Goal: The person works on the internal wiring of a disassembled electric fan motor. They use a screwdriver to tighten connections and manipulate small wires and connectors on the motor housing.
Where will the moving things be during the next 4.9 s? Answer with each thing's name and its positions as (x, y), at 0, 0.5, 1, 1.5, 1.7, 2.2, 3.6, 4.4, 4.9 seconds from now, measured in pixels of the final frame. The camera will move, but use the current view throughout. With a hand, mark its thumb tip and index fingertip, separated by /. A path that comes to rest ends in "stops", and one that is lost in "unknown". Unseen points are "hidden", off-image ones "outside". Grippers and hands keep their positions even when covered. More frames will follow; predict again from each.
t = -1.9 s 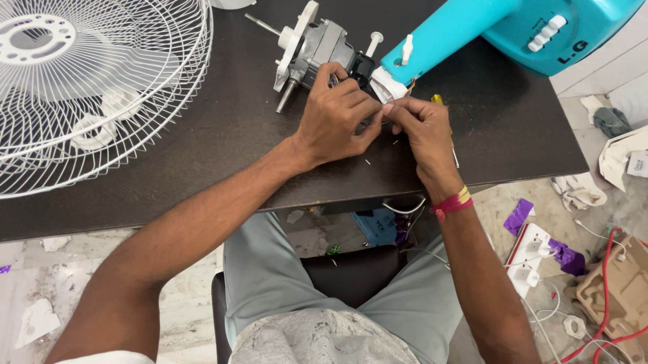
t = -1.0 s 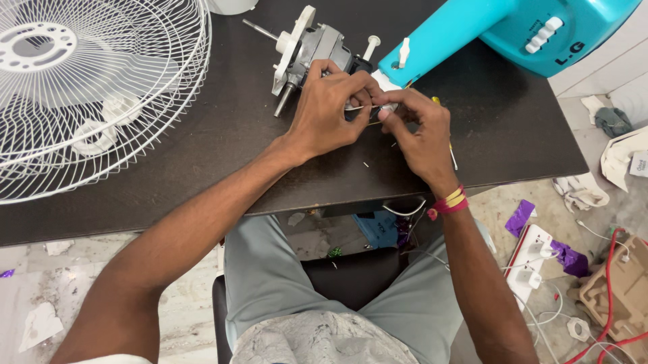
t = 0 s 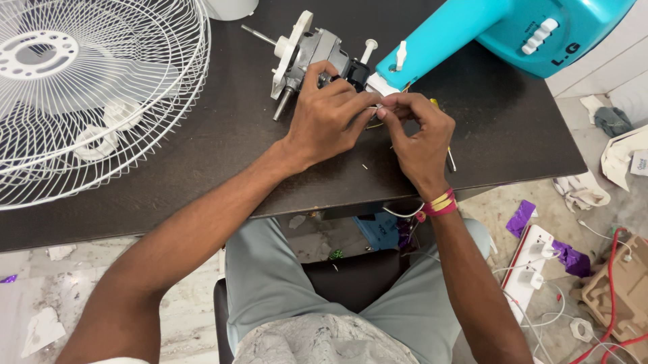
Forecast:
fan motor with wires on teal stand: (321, 61) (321, 61) (321, 61) (321, 61) (321, 61) (321, 61) (327, 47) stops
left hand: (374, 109)/(375, 99) (377, 108)/(368, 107) (374, 107)/(368, 107) (374, 109)/(368, 110) (375, 111)/(369, 109) (358, 84)/(357, 83) (340, 108)/(352, 109) (370, 93)/(377, 87) (368, 101)/(370, 94)
right hand: (380, 109)/(387, 99) (380, 110)/(385, 106) (383, 112)/(385, 106) (385, 109)/(387, 106) (384, 109)/(388, 106) (383, 106)/(388, 99) (410, 93)/(410, 89) (416, 91)/(421, 94) (369, 126)/(380, 106)

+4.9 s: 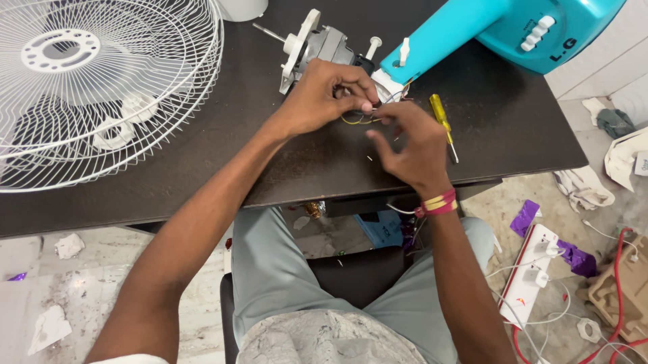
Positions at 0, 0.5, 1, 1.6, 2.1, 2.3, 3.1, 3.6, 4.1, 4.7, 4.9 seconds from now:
yellow screwdriver: (444, 127) (444, 127) (444, 127) (450, 133) (425, 108) (420, 81) (395, 74) (390, 74) (381, 73) (375, 71) (374, 71)
left hand: (370, 105)/(373, 98) (349, 129)/(353, 118) (356, 121)/(364, 120) (347, 110)/(365, 111) (341, 113)/(356, 112) (340, 113)/(359, 111) (344, 110)/(359, 105) (344, 105)/(340, 106) stops
right hand: (372, 129)/(382, 109) (373, 121)/(379, 105) (392, 97)/(383, 75) (446, 116)/(462, 109) (438, 87)/(443, 64) (438, 60)/(442, 42) (403, 68)/(409, 53) (386, 74)/(402, 60) (379, 75)/(392, 57) (375, 77)/(386, 48) (375, 77)/(385, 48)

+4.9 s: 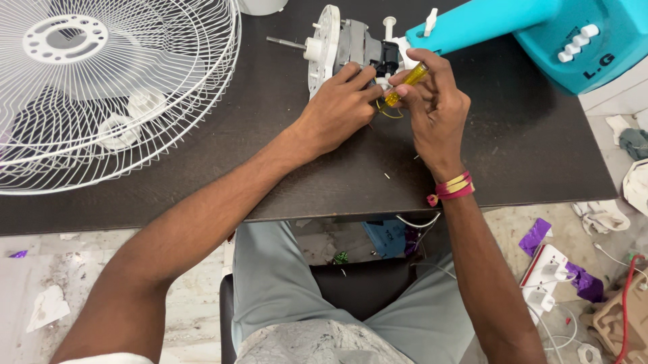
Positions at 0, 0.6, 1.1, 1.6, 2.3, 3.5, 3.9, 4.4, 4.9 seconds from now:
yellow screwdriver: (401, 89) (398, 93) (400, 94) (398, 94) (392, 98) (399, 98) (396, 99) (393, 103) (400, 103)
right hand: (397, 84)/(411, 52) (391, 87)/(407, 59) (392, 90)/(411, 60) (390, 91)/(407, 62) (387, 92)/(399, 65) (389, 95)/(408, 63) (388, 97)/(403, 66) (383, 101)/(398, 70) (394, 99)/(412, 73)

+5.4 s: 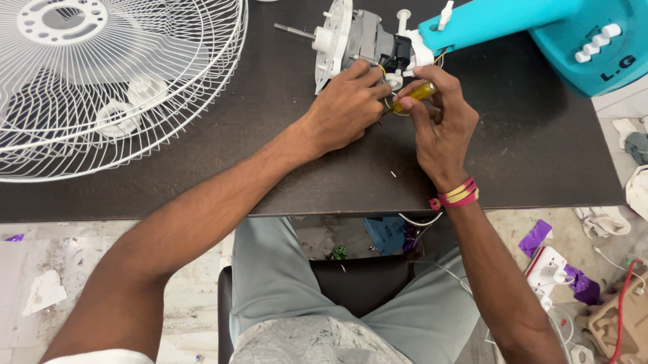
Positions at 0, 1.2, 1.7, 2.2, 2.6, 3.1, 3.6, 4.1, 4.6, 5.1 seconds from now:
left hand: (370, 107)/(366, 107) (370, 107)/(368, 106) (367, 109)/(366, 107) (369, 110)/(368, 107) (370, 109)/(367, 108) (370, 110)/(371, 106) (370, 110)/(370, 107) (370, 109)/(368, 108) (361, 119)/(370, 107) (363, 112)/(369, 103)
right hand: (398, 99)/(417, 68) (410, 90)/(425, 66) (401, 96)/(417, 69) (406, 93)/(424, 67) (400, 96)/(417, 67) (399, 92)/(419, 66) (405, 95)/(424, 67) (396, 100)/(415, 70) (390, 99)/(408, 76) (387, 93)/(410, 74)

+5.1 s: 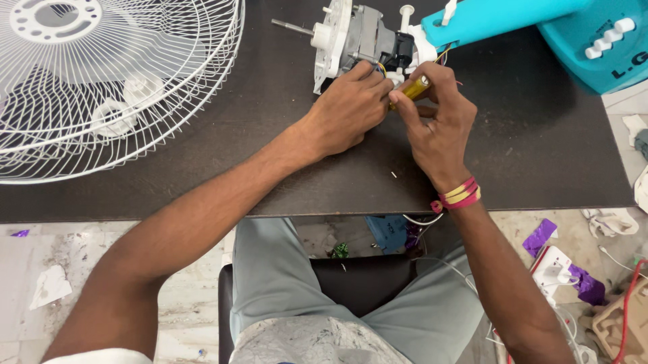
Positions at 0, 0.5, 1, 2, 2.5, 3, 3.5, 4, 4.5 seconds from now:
yellow screwdriver: (404, 96) (405, 101) (415, 102) (412, 101) (407, 107) (415, 103) stops
right hand: (389, 92)/(413, 72) (392, 98)/(406, 80) (408, 95)/(427, 73) (400, 100)/(420, 72) (389, 106)/(409, 81) (408, 100)/(430, 72) (403, 100)/(426, 74) (398, 102)/(420, 74) (403, 103)/(425, 81)

